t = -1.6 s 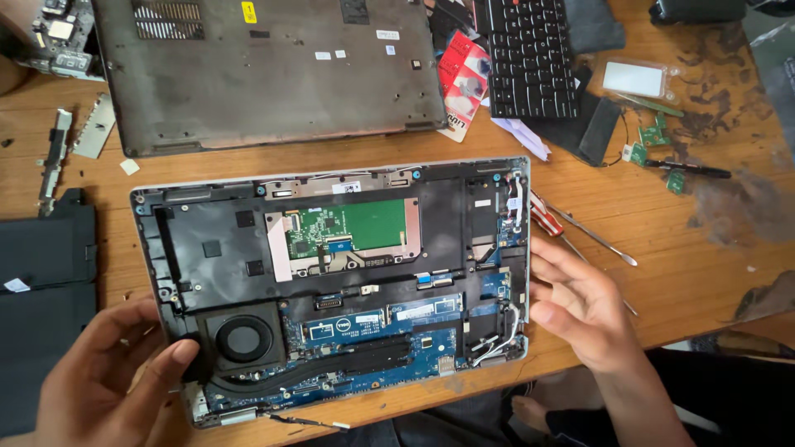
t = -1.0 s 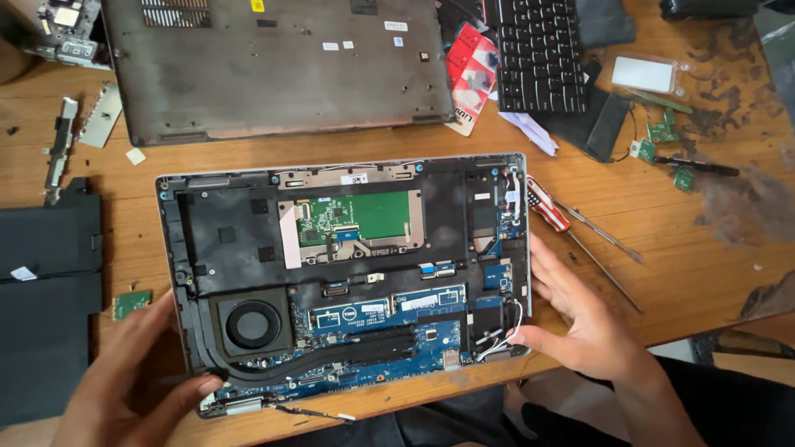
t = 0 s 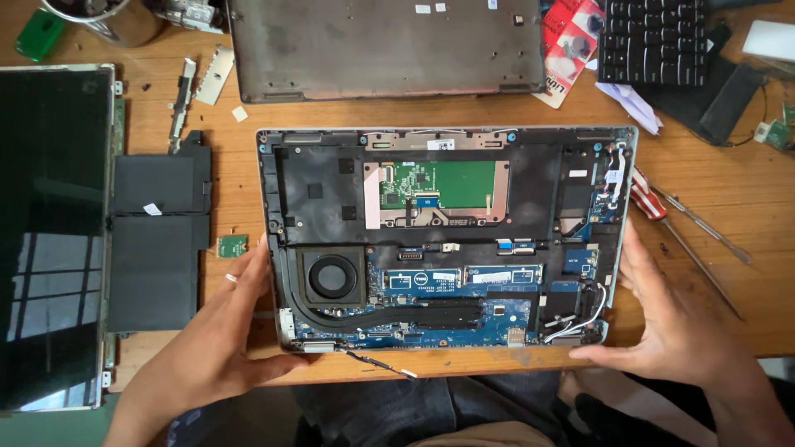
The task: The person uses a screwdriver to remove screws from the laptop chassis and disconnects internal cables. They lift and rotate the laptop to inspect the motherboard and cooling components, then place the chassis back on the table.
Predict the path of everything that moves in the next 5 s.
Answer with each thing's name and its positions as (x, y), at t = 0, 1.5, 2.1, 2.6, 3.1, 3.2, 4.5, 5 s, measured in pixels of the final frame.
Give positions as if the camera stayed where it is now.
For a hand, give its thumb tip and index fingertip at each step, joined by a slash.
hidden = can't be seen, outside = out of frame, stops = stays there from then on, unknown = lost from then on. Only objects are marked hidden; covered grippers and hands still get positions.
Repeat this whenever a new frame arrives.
open-backed silver laptop: (440, 241) (435, 250) (429, 266) (434, 250) (428, 259) (429, 262) (453, 252) (452, 240)
left hand: (300, 362)/(259, 237) (292, 346)/(251, 245) (266, 341)/(242, 263) (266, 334)/(242, 251) (265, 336)/(274, 297) (263, 335)/(273, 301) (254, 334)/(265, 306) (265, 329)/(257, 312)
right hand: (575, 355)/(632, 221) (587, 344)/(701, 248) (612, 332)/(685, 252) (613, 331)/(698, 253) (618, 330)/(699, 262) (618, 331)/(704, 269) (605, 324)/(686, 249) (605, 323)/(680, 236)

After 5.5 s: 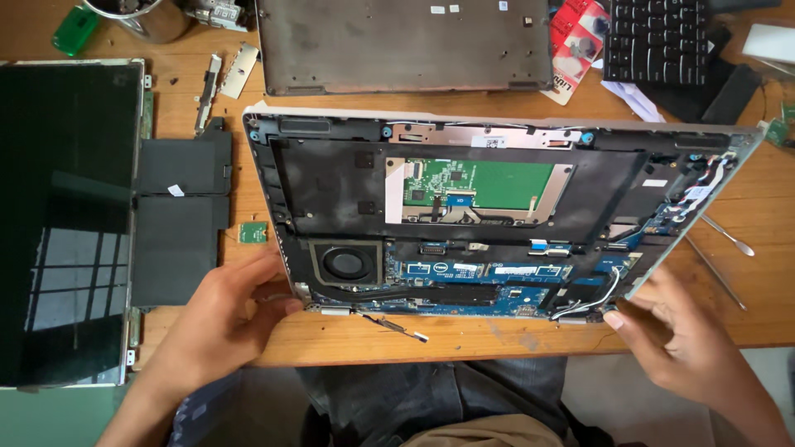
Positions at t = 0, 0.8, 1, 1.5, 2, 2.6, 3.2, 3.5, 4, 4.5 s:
open-backed silver laptop: (470, 221) (468, 218) (466, 215) (453, 207) (457, 208) (449, 214) (445, 211) (446, 221) stops
left hand: (297, 307)/(295, 280) (301, 277)/(287, 280) (303, 276)/(291, 278) (300, 266)/(287, 275) (304, 266)/(305, 264) (304, 282)/(288, 281) (306, 274)/(286, 275) (307, 282)/(289, 280) (313, 257)/(285, 248) (311, 208)/(306, 227)
right hand: (612, 317)/(629, 248) (637, 277)/(620, 267) (629, 270)/(615, 261) (618, 256)/(604, 248) (633, 264)/(612, 244) (624, 299)/(596, 278) (614, 281)/(616, 281) (603, 284)/(615, 284) (611, 260)/(623, 230) (684, 264)/(631, 217)

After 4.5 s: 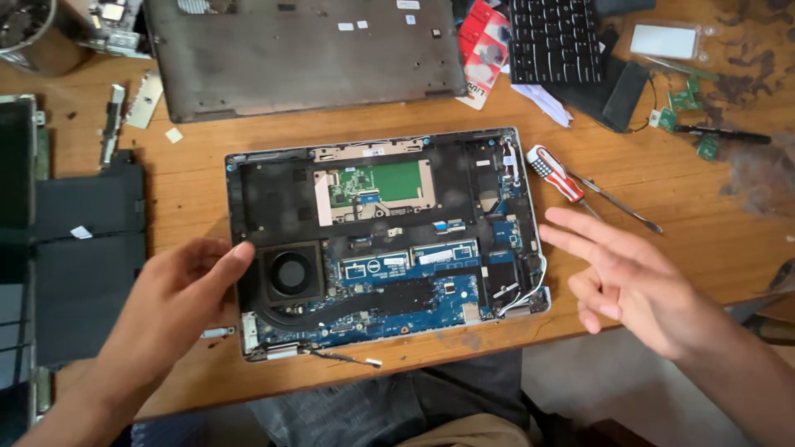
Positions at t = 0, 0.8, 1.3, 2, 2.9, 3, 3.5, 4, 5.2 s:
open-backed silver laptop: (386, 243) (405, 224) (398, 127) (390, 175) (400, 252) (400, 255) (400, 262) (393, 272) (407, 213)
left hand: (241, 246)/(241, 266) (267, 217)/(223, 237) (196, 170)/(151, 181) (183, 240)/(156, 212) (238, 371)/(236, 339) (247, 371)/(245, 343) (271, 372)/(271, 355) (254, 370)/(255, 361) (175, 185)/(181, 184)
right hand: (599, 258)/(554, 219) (559, 204)/(536, 187) (603, 169)/(609, 97) (577, 199)/(582, 145) (644, 177)/(617, 185) (647, 182)/(619, 187) (654, 184)/(602, 164) (645, 175)/(600, 169) (538, 127)/(509, 133)

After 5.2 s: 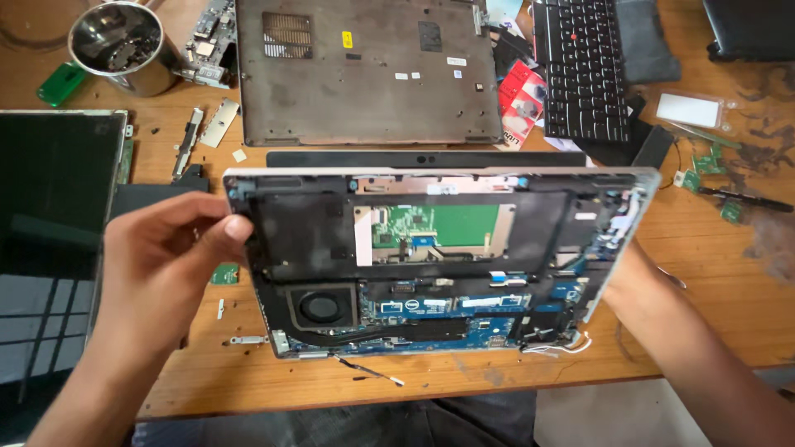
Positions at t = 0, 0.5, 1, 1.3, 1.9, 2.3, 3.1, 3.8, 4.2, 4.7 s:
open-backed silver laptop: (435, 261) (420, 257) (408, 263) (413, 265) (411, 270) (409, 279) (392, 283) stops
screwdriver with stars-and-stripes handle: hidden hidden hidden (601, 244) (576, 249) (535, 256) stops
thin metal pry tool: hidden hidden hidden (627, 270) (582, 256) stops
left hand: (243, 226)/(246, 225) (256, 198)/(263, 206) (265, 199)/(277, 206) (273, 202)/(275, 216) (277, 220)/(253, 235) (265, 399)/(267, 370) (257, 391)/(262, 365) (255, 397)/(265, 370) (261, 383)/(246, 350) (272, 366)/(247, 377)
right hand: (559, 189)/(532, 193) (573, 199)/(547, 192) (551, 211)/(532, 171) (557, 201)/(540, 186) (528, 202)/(536, 201) (483, 289)/(485, 264) (291, 338)/(262, 315) (290, 338)/(253, 308) (289, 336)/(246, 301) (283, 326)/(255, 288)

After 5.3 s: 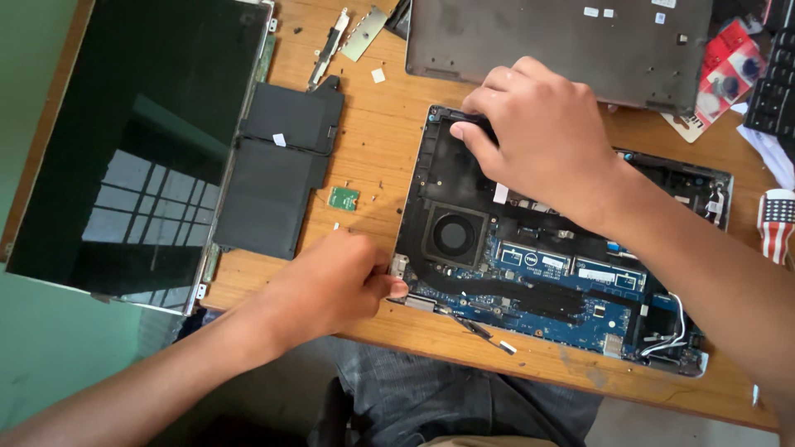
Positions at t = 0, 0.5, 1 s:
open-backed silver laptop: (562, 242) (562, 234) (580, 222)
right hand: (458, 129)/(472, 113) (448, 131)/(475, 109) (454, 99)/(474, 79)

